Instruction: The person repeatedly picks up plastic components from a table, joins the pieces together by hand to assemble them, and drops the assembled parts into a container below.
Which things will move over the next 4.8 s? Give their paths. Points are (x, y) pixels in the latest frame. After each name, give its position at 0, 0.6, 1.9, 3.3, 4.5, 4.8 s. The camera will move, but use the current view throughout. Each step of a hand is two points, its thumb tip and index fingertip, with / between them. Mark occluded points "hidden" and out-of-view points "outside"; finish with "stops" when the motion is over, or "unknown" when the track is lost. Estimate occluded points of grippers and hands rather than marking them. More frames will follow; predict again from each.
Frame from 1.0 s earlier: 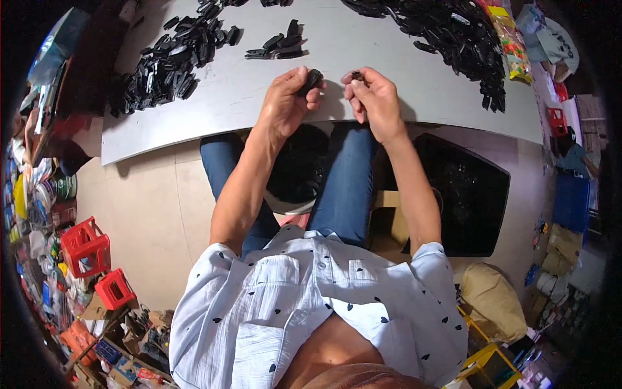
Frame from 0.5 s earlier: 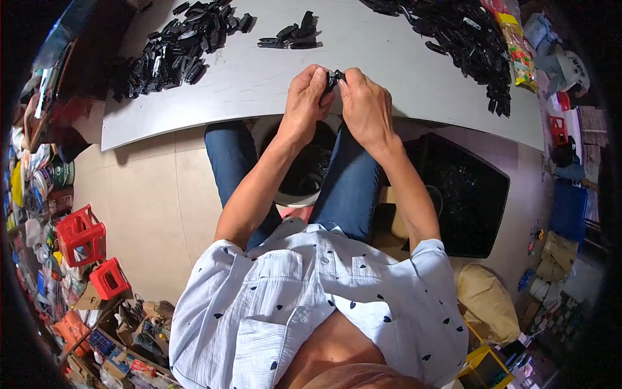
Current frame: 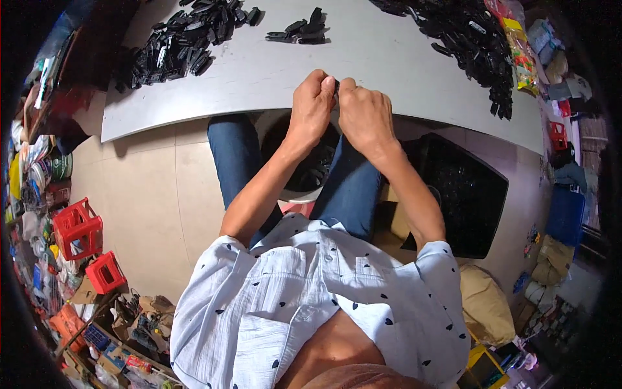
black plastic shell: (279, 37) (279, 37) (309, 66) (323, 98) (326, 146) (314, 148)
black plastic frame piece: (442, 50) (442, 50) (430, 57) (322, 98) (327, 147) (316, 150)
left hand: (332, 76)/(331, 93) (317, 77)/(335, 79) (313, 61)/(315, 67) (319, 90)/(321, 108) (324, 129)/(312, 144) (313, 136)/(303, 144)
right hand: (346, 94)/(352, 96) (321, 105)/(312, 100) (418, 58)/(424, 55) (335, 104)/(338, 104) (316, 160)/(327, 150) (314, 159)/(325, 150)

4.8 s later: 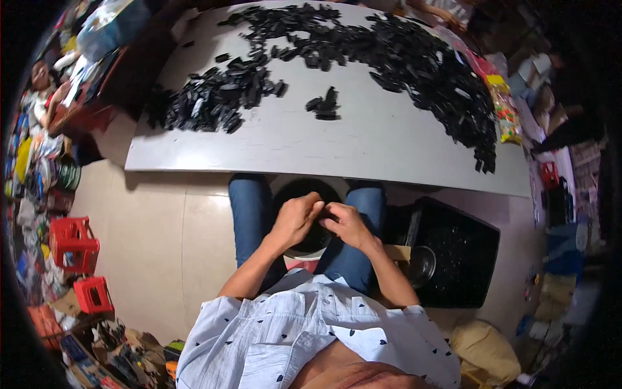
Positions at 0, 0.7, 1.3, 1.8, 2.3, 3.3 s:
bunch of black plastic frames: hidden (394, 88) (392, 130) (392, 130) (392, 130) hidden
bunch of black plastic frames: hidden hidden (420, 101) (406, 120) (413, 140) hidden
round metal bowl: (418, 265) (418, 265) (418, 265) (418, 265) (418, 265) (407, 255)
left hand: (323, 201)/(313, 208) (332, 131)/(338, 109) (337, 129)/(343, 108) (343, 133)/(339, 110) (341, 125)/(341, 99) (445, 189)/(466, 177)
right hand: (322, 221)/(331, 214) (378, 99)/(380, 80) (412, 108)/(416, 93) (406, 113)/(407, 100) (446, 165)/(455, 155) (435, 270)/(437, 268)

